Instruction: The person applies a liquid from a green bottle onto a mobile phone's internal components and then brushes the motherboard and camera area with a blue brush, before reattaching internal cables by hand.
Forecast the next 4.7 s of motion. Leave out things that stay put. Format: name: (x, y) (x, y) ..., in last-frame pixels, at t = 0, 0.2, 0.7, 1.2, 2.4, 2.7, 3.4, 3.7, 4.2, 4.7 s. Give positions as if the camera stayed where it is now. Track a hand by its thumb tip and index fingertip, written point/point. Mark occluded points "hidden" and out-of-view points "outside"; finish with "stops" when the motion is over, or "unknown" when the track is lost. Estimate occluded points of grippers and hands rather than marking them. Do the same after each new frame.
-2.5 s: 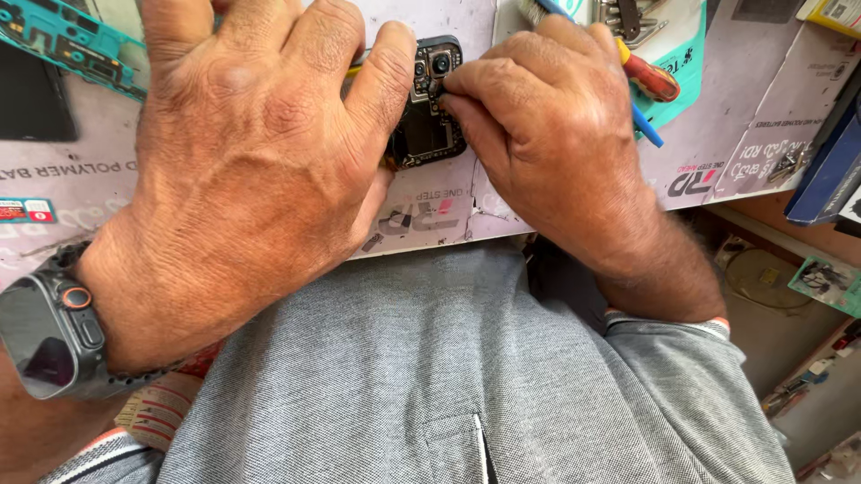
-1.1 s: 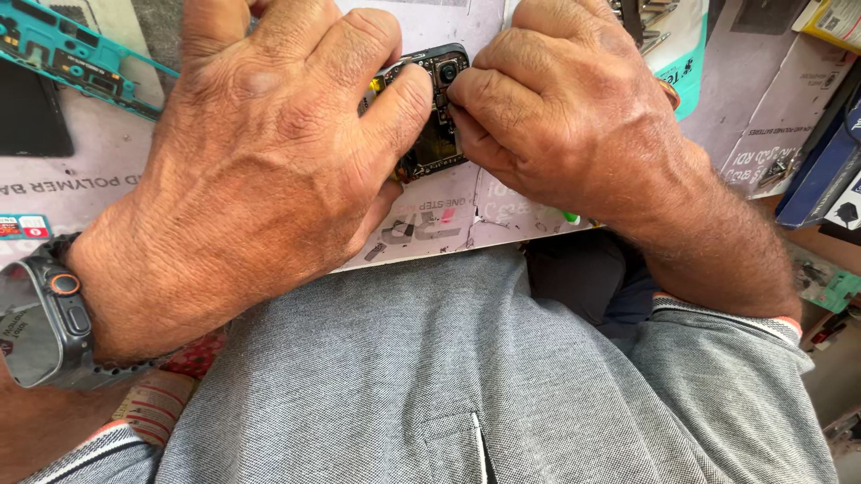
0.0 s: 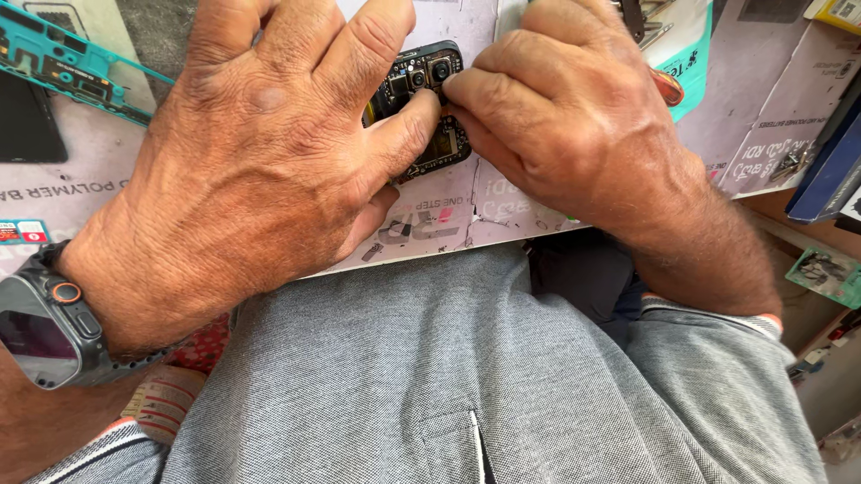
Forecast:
left hand: (381, 160)/(385, 109) (383, 164)/(401, 101) (384, 186)/(419, 99) (383, 184)/(411, 102) (393, 173)/(398, 108) (392, 173)/(400, 108) (389, 183)/(377, 113) (394, 196)/(384, 119) (374, 161)/(365, 132) (385, 159)/(370, 132)

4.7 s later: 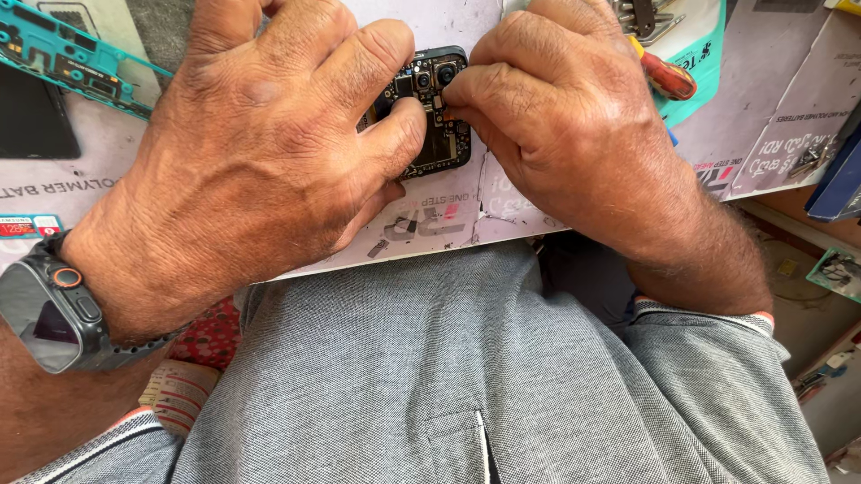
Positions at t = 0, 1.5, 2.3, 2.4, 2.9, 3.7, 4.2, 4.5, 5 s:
left hand: (384, 153)/(369, 126) (386, 160)/(390, 115) (392, 165)/(409, 106) (397, 168)/(412, 105) (401, 175)/(423, 104) (398, 171)/(421, 102) (395, 181)/(424, 114) (395, 177)/(416, 117) (392, 186)/(415, 126)
right hand: (474, 113)/(467, 98) (462, 109)/(461, 97) (467, 107)/(469, 95) (466, 106)/(468, 95) (469, 117)/(473, 100) (472, 113)/(470, 95) (466, 127)/(472, 107) (465, 128)/(473, 111) (466, 141)/(473, 124)

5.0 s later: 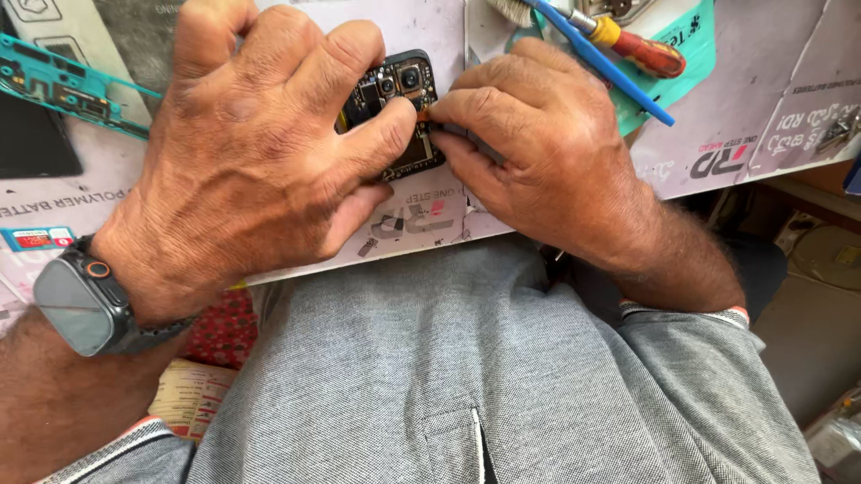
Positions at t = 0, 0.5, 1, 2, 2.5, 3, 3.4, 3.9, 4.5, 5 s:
red and yellow screwdriver: (622, 42) (622, 42) (622, 42) (622, 42) (622, 42) (622, 42) (622, 42) (622, 42) (622, 42) (605, 19)
left hand: (375, 181)/(391, 119) (379, 195)/(386, 92) (384, 191)/(383, 91) (380, 187)/(381, 86) (380, 192)/(379, 90) (380, 201)/(377, 112) (368, 200)/(389, 117) (374, 203)/(389, 121) (382, 202)/(393, 126) (387, 188)/(392, 104)
right hand: (447, 132)/(448, 113) (447, 140)/(454, 103) (440, 142)/(437, 109) (442, 139)/(429, 110) (437, 150)/(419, 108) (461, 155)/(459, 138) (499, 153)/(505, 132) (528, 133)/(549, 107) (583, 99)/(596, 67) (583, 68)/(586, 36)

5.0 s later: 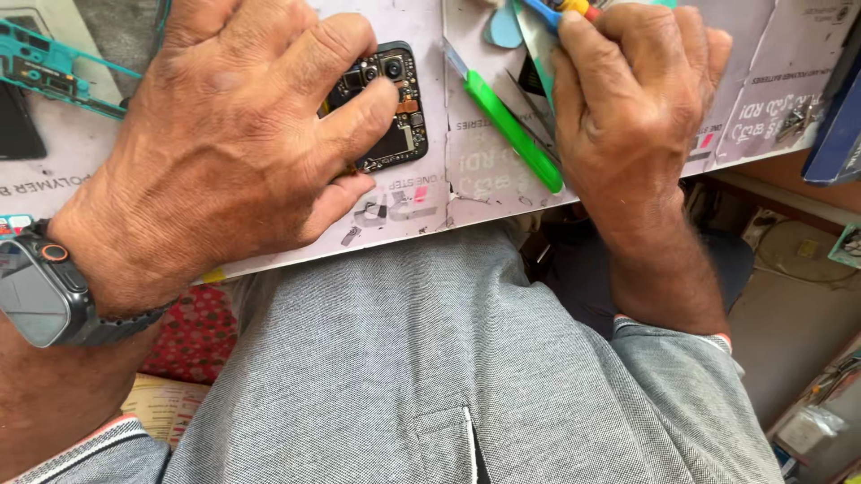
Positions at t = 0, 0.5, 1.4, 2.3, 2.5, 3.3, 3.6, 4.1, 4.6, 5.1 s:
blue toothbrush: (550, 19) (565, 33) (501, 109) (506, 109) (505, 113) (509, 113) (506, 114) (502, 117) (506, 128) (511, 105)
left hand: (371, 181)/(376, 92) (372, 182)/(375, 109) (369, 181)/(365, 108) (361, 189)/(365, 117) (369, 183)/(366, 113) (363, 186)/(371, 114) (365, 185)/(372, 116) (368, 185)/(372, 111) (363, 189)/(368, 116) (363, 188)/(366, 118)
right hand: (566, 62)/(568, 29) (581, 60)/(579, 46) (523, 130)/(497, 110) (517, 129)/(496, 107) (520, 133)/(495, 112) (521, 133)/(495, 108) (518, 131)/(498, 112) (524, 131)/(501, 108) (535, 138)/(514, 115) (530, 126)/(507, 107)

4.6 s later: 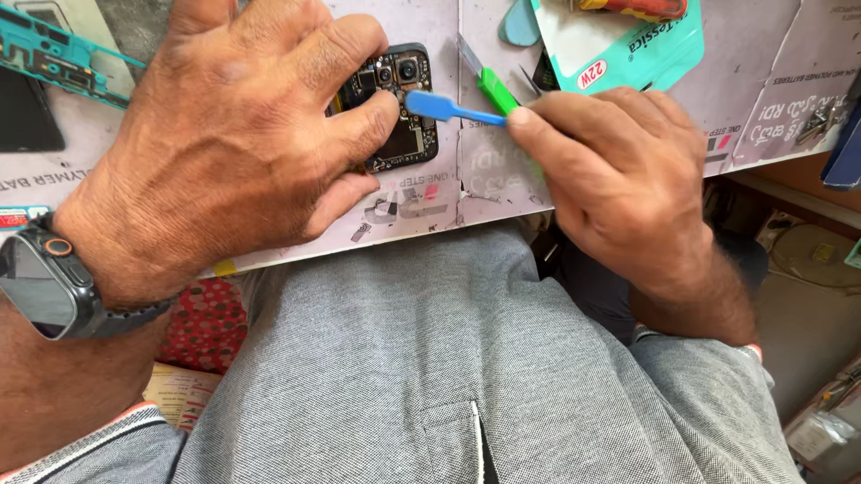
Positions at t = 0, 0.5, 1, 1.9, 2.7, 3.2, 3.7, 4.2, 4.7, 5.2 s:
blue toothbrush: (514, 124) (520, 101) (507, 113) (515, 124) (511, 118) (511, 121) (513, 114) (516, 114) (509, 111) (515, 114)
left hand: (369, 185)/(375, 111) (370, 184)/(373, 113) (371, 186)/(373, 115) (375, 178)/(377, 114) (370, 185)/(373, 116) (374, 178)/(377, 116) (376, 183)/(376, 118) (379, 187)/(381, 110) (374, 186)/(375, 114) (369, 190)/(357, 113)

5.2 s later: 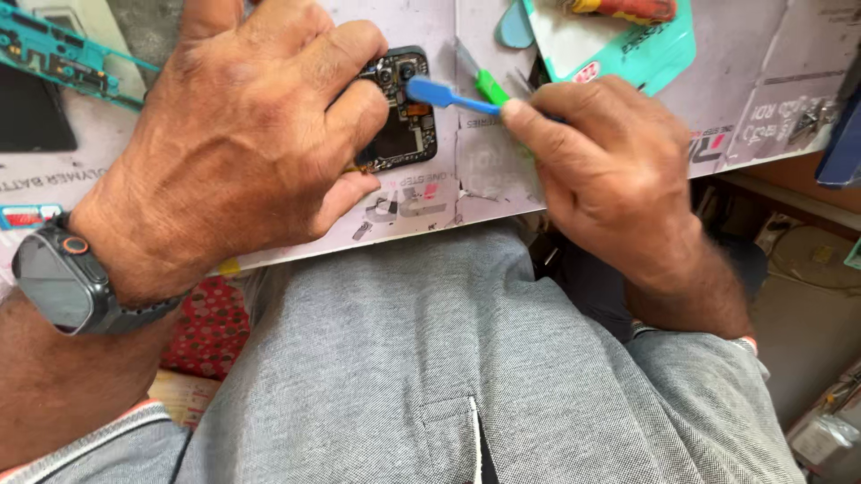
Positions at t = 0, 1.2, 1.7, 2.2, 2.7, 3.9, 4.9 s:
blue toothbrush: (511, 114) (516, 97) (498, 77) (510, 71) (506, 119) (512, 115) (523, 144)
left hand: (371, 189)/(359, 115) (368, 194)/(355, 118) (373, 195)/(348, 114) (374, 191)/(335, 113) (369, 190)/(326, 115) stops
right hand: (538, 127)/(517, 106) (530, 114)/(520, 92) (538, 99)/(523, 72) (542, 108)/(521, 74) (535, 131)/(522, 110) (532, 129)/(516, 112) (546, 152)/(528, 136)

